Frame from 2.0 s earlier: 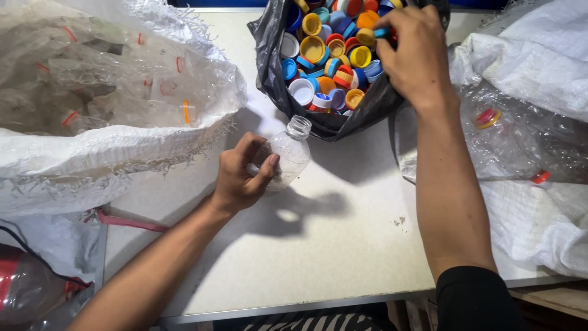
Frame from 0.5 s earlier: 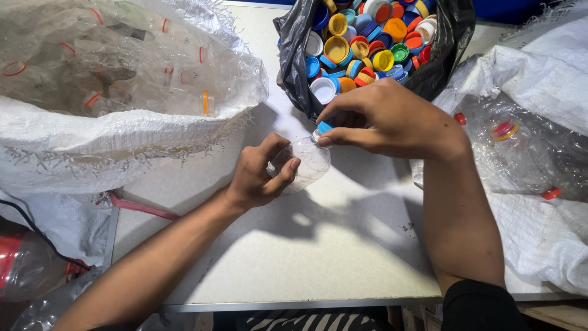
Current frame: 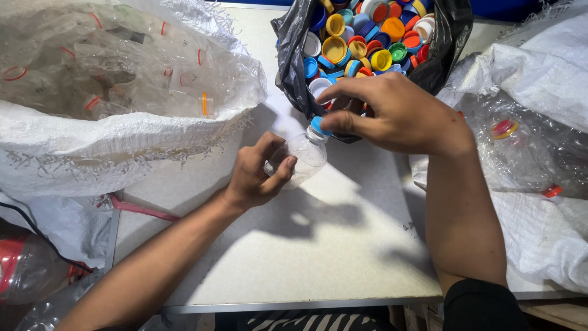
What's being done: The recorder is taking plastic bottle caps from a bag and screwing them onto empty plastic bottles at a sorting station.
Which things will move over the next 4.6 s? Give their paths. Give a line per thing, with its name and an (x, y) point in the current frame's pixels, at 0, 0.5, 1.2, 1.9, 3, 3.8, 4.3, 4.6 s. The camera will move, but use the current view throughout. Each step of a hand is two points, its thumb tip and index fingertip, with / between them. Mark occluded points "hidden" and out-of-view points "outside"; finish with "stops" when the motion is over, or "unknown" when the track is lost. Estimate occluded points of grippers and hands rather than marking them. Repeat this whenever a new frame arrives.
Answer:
light blue bottle cap: (320, 125) (324, 134) (336, 52) hidden hidden hidden hidden hidden
dark blue bottle cap: hidden hidden hidden hidden hidden (406, 39) (405, 35) (346, 95)
right hand: (323, 124)/(330, 111) (321, 128)/(335, 116) (397, 41)/(399, 14) (415, 25)/(413, 7) (389, 26)/(400, 14) (393, 55)/(415, 24) (387, 57)/(403, 22) (357, 104)/(345, 71)

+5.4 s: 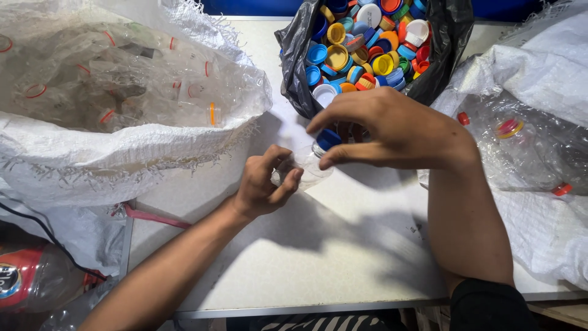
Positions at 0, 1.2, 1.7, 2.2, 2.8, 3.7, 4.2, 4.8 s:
clear round plastic bottle: (309, 165) outside outside hidden hidden hidden hidden hidden
dark blue bottle cap: (328, 140) outside outside hidden hidden hidden hidden hidden
crumpled clear bottle with red neck ring: hidden hidden hidden hidden hidden (297, 183) (295, 166) (291, 167)
left hand: (301, 172)/(292, 161) (310, 167)/(301, 135) (316, 168)/(313, 145) (329, 190)/(331, 166) (330, 193)/(330, 183) (284, 156)/(314, 160) (308, 163)/(319, 167) (304, 163)/(315, 167)
right hand: (318, 154)/(316, 129) outside outside (513, 121)/(528, 89) (197, 92)/(187, 56) (323, 132)/(311, 116) (328, 64)/(329, 46) (389, 42)/(389, 27)

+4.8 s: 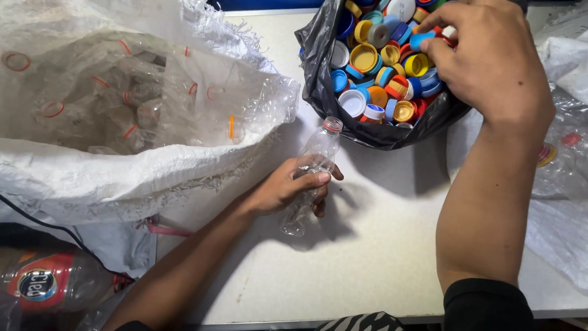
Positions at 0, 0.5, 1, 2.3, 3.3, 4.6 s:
light blue bottle cap: (422, 40) (433, 49) hidden hidden hidden hidden
wide white bottle cap: (352, 103) (350, 95) (408, 45) hidden hidden hidden
left hand: (325, 175)/(336, 176) (324, 174)/(334, 173) (323, 173)/(334, 173) (325, 178)/(334, 178) (328, 187)/(338, 180) (323, 183)/(327, 178)
right hand: (425, 41)/(424, 23) (350, 92)/(353, 73) (386, 54)/(393, 36) (408, 36)/(415, 28) (343, 122)/(332, 113) (312, 128)/(315, 121)

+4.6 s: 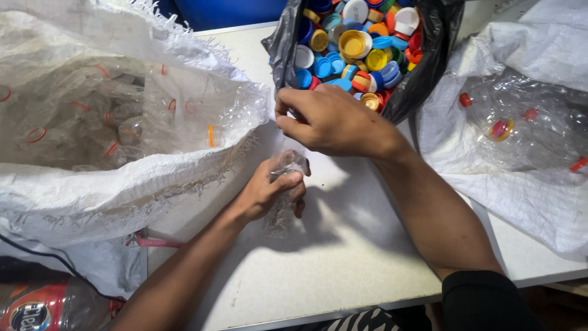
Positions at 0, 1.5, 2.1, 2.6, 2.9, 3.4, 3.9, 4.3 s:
crumpled clear bottle with red neck ring: (286, 184) hidden hidden hidden hidden (564, 136) stops
crumpled clear bottle with red neck ring: hidden hidden hidden hidden (248, 97) (288, 163) stops
left hand: (300, 176)/(306, 173) (311, 166)/(322, 148) (309, 158)/(327, 158) (308, 162)/(326, 156) (275, 139)/(319, 154) (294, 171)/(318, 160) (294, 162)/(319, 160) (288, 163)/(316, 162)
right hand: (281, 124)/(284, 118) (508, 112)/(506, 96) (145, 122)/(126, 100) (83, 100)/(44, 70) (262, 80)/(251, 36) (361, 64)/(353, 53) (370, 44)/(366, 29) (339, 58)/(346, 42)

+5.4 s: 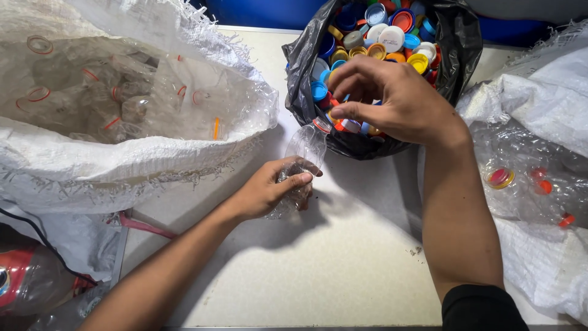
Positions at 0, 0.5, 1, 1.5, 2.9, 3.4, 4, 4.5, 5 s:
crumpled clear bottle with red neck ring: (298, 169) (298, 172) (299, 173) (299, 171) outside (533, 168) (516, 161) stops
orange bottle cap: (332, 117) (322, 124) (323, 124) (324, 124) outside (519, 137) (496, 137) stops
left hand: (309, 176)/(318, 178) (309, 177)/(318, 179) (312, 179)/(321, 182) (305, 171)/(321, 177) (278, 148)/(325, 163) (271, 147)/(320, 163) (298, 162)/(315, 163) (305, 172)/(323, 165) (309, 191)/(317, 179)
right hand: (335, 113)/(336, 98) (323, 135)/(328, 119) (311, 128)/(318, 119) (326, 133)/(319, 114) outside (522, 147)/(534, 124) (317, 176)/(314, 140) (131, 134)/(90, 93) (136, 109)/(124, 83)

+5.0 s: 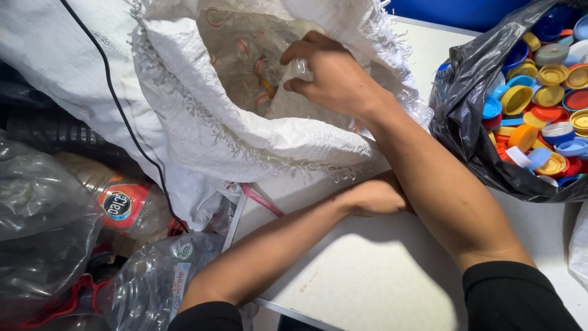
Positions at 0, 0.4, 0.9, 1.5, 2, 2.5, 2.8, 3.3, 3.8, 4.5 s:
wide white bottle cap: (579, 54) (579, 54) (579, 54) (579, 54) outside (501, 168) (507, 163) (507, 166) (505, 174) (506, 177)
clear bottle with orange neck ring: (300, 70) (328, 56) (501, 113) (429, 184) (430, 179) (431, 188) (432, 187) (430, 189) (427, 193) (432, 195)
left hand: (415, 205)/(424, 194) (440, 192)/(457, 188) (427, 175)/(456, 187) (432, 187)/(442, 186) (435, 199)/(435, 183) (438, 208)/(442, 186) (437, 208)/(440, 186) (435, 211)/(441, 190) (434, 215)/(442, 193) (436, 217)/(443, 196)
right hand: (288, 88)/(284, 62) (307, 68)/(305, 39) (481, 150)/(511, 98) outside outside (543, 162)/(507, 144) (516, 161)/(507, 144) (510, 192)/(502, 152) (500, 197)/(500, 153) (513, 202)/(504, 166)

